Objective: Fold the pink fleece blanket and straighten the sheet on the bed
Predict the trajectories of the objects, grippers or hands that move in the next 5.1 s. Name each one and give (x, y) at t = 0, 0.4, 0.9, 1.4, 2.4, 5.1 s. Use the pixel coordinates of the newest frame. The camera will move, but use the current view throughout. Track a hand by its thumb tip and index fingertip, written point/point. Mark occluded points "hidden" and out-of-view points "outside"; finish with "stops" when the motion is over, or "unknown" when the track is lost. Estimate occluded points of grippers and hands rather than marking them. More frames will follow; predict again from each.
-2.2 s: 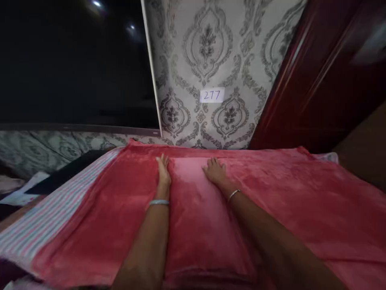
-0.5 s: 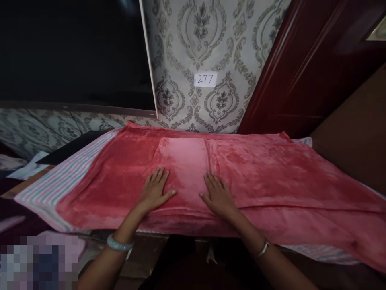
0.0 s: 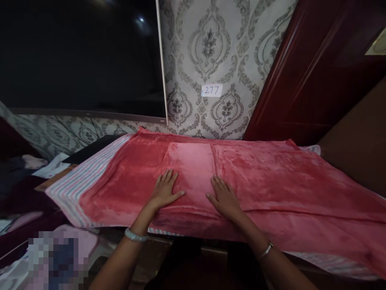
pink fleece blanket: (232, 179) (232, 179) (232, 179) (232, 179) (232, 179) (222, 178)
left hand: (184, 191)/(177, 173) (177, 186)/(175, 172) (171, 206)/(171, 189) (170, 206)/(170, 189) (177, 168)/(176, 159) (160, 189)/(161, 189)
right hand: (208, 193)/(211, 179) (201, 189)/(202, 178) (191, 212)/(189, 193) (173, 171)/(173, 160) (200, 169)/(206, 159) (213, 153)/(211, 146)

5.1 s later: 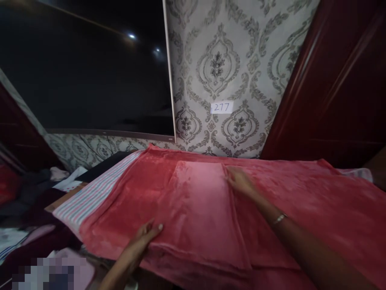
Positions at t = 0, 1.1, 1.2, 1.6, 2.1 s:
pink fleece blanket: (238, 209) (208, 198) (203, 194) (201, 209) (211, 208)
left hand: (163, 222)/(165, 219) (154, 227)/(156, 216) unknown
right hand: (226, 176)/(223, 167) (204, 153)/(205, 152) (193, 145)/(195, 144) (174, 174)/(173, 166) (200, 182)/(200, 171)

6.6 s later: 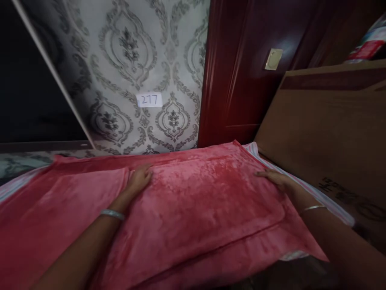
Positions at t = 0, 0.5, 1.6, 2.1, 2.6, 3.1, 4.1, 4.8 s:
pink fleece blanket: (163, 213) (135, 223) (130, 219) (127, 221) (124, 223) (128, 218) (132, 217) (132, 217)
left hand: (153, 171)/(154, 166) (151, 180)/(150, 184) (146, 177)/(141, 168) (147, 185)/(144, 170) (142, 182)/(141, 170) (144, 181)/(142, 169) (140, 170)/(141, 173) (159, 171)/(157, 157)

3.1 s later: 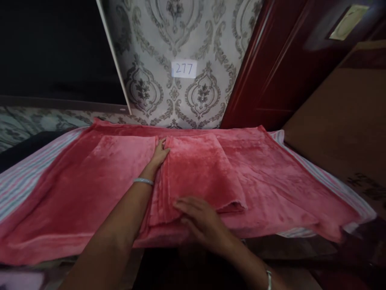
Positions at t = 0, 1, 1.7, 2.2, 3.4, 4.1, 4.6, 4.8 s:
left hand: (171, 149)/(168, 138) (167, 139)/(167, 142) (185, 142)/(183, 129) (188, 150)/(185, 142) (159, 207)/(183, 195) (162, 209)/(179, 201) (157, 211)/(171, 208) (157, 214)/(170, 209)
right hand: (184, 218)/(171, 206) (211, 143)/(209, 139) (203, 145)/(203, 135) (198, 152)/(200, 144) (236, 204)/(234, 183) (241, 200)/(239, 182) (243, 207)/(234, 185) (243, 209)/(235, 185)

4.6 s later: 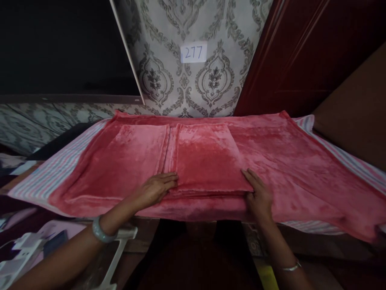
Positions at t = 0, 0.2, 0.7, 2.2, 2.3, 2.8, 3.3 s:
left hand: (166, 188)/(178, 187) (166, 190)/(178, 187) (183, 166)/(190, 153) (190, 137)/(187, 134) (189, 134)/(187, 127) (185, 136)/(181, 130) (176, 131)/(173, 126)
right hand: (249, 192)/(242, 170) (250, 194)/(242, 171) (245, 181)/(244, 159) (211, 145)/(213, 137) (211, 145)/(213, 137) (215, 143)/(215, 137) (236, 143)/(231, 146)

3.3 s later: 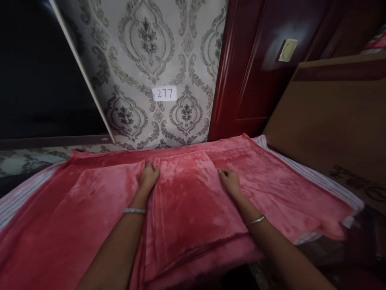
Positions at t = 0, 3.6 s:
left hand: (157, 167)/(153, 161) (160, 172)/(161, 159)
right hand: (220, 171)/(217, 174) (179, 242)/(168, 224)

